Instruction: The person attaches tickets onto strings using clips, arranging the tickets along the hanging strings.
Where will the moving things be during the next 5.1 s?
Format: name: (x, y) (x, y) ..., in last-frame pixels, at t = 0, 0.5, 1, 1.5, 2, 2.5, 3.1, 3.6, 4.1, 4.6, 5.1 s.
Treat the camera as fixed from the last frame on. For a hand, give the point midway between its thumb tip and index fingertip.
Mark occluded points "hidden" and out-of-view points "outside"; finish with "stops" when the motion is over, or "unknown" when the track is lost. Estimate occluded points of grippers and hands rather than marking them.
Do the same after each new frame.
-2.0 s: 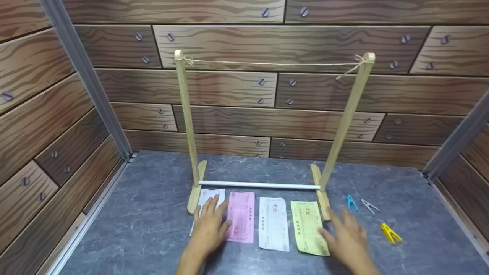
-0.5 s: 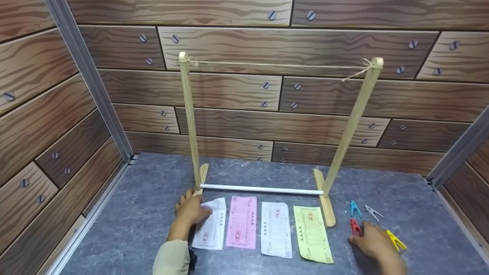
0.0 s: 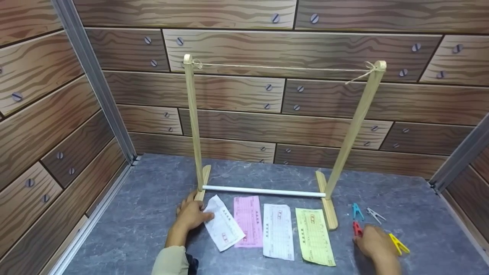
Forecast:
white paper ticket: (223, 223) (217, 216) (216, 210) (212, 190) (216, 164) (218, 141) (216, 121) (212, 100) (212, 99) stops
red clothespin: (358, 229) (358, 228) (353, 213) (340, 207) (346, 185) (330, 164) (316, 140) (298, 115) (285, 96) (276, 88) (257, 69)
left hand: (217, 215) (215, 208) (215, 198) (212, 179) (214, 152) (218, 121) (214, 100) (210, 80) unknown
right hand: (363, 239) (367, 239) (362, 214) (347, 197) (350, 175) (334, 160) (322, 140) (303, 113) (289, 94) (279, 87) (262, 69)

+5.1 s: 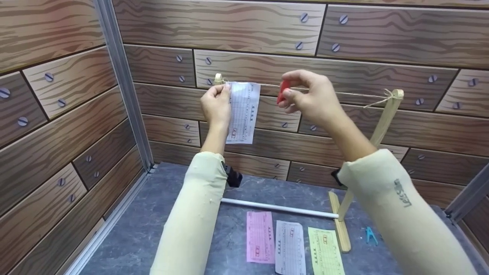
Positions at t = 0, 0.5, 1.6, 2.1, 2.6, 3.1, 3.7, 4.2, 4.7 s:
white paper ticket: (243, 113) (243, 112) (241, 107) (238, 98) (243, 117) stops
red clothespin: (283, 92) (268, 76) hidden (244, 82) (242, 87) stops
left hand: (238, 92) (238, 91) (239, 91) (239, 93) (238, 95) (237, 121) (246, 162) (251, 212) (253, 218)
right hand: (288, 92) (275, 78) unknown

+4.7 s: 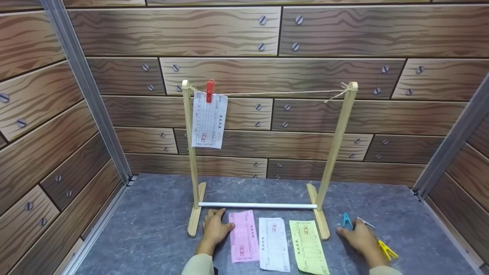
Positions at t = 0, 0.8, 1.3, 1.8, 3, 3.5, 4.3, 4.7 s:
pink paper ticket: (244, 236) (243, 237) (242, 236) (241, 236) (249, 193) (248, 176) (253, 136) (253, 124)
blue clothespin: (347, 221) (347, 221) (347, 219) (348, 221) (332, 166) (314, 154) (307, 127) (307, 124)
left hand: (237, 218) (237, 223) (235, 223) (235, 220) (241, 173) (246, 153) (247, 111) (242, 96)
right hand: (349, 228) (351, 224) (353, 224) (359, 226) (338, 165) (319, 152) (311, 126) (311, 122)

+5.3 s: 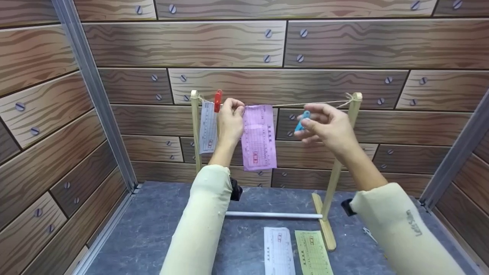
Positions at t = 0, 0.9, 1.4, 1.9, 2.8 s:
blue clothespin: (303, 122) (261, 104) (256, 109) (256, 107) (253, 105)
right hand: (307, 119) (269, 101) (261, 107) (258, 107) (331, 120)

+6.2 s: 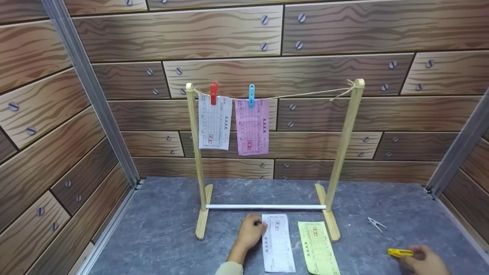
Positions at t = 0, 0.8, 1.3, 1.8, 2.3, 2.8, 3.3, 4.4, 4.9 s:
white paper ticket: (278, 243) (274, 232) (271, 225) (270, 215) (276, 200) (287, 174) (288, 133) (294, 128) (295, 123)
yellow clothespin: hidden (402, 223) (381, 203) (367, 194) (356, 182) (345, 166) (331, 152) stops
left hand: (271, 225) (268, 209) (269, 199) (272, 188) (280, 171) (285, 146) (280, 109) (281, 100) (280, 97)

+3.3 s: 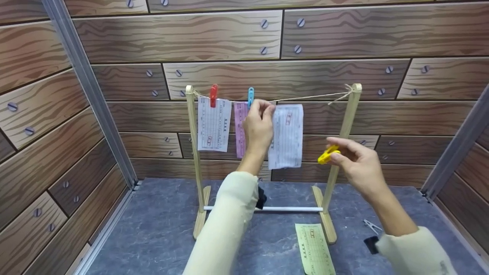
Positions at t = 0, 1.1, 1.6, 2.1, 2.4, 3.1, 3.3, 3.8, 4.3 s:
white paper ticket: (287, 137) (291, 132) (293, 126) (291, 130) (294, 131) (295, 133) (294, 133) (289, 132) (292, 129)
yellow clothespin: (329, 155) (328, 158) (327, 158) (328, 144) (320, 117) (290, 97) (290, 100) (288, 104) (286, 100)
left hand: (278, 112) (280, 103) (279, 101) (280, 106) (280, 109) (281, 110) stops
right hand: (333, 151) (335, 154) (333, 154) (334, 140) (326, 113) (298, 97) (297, 100) (293, 104) (288, 106)

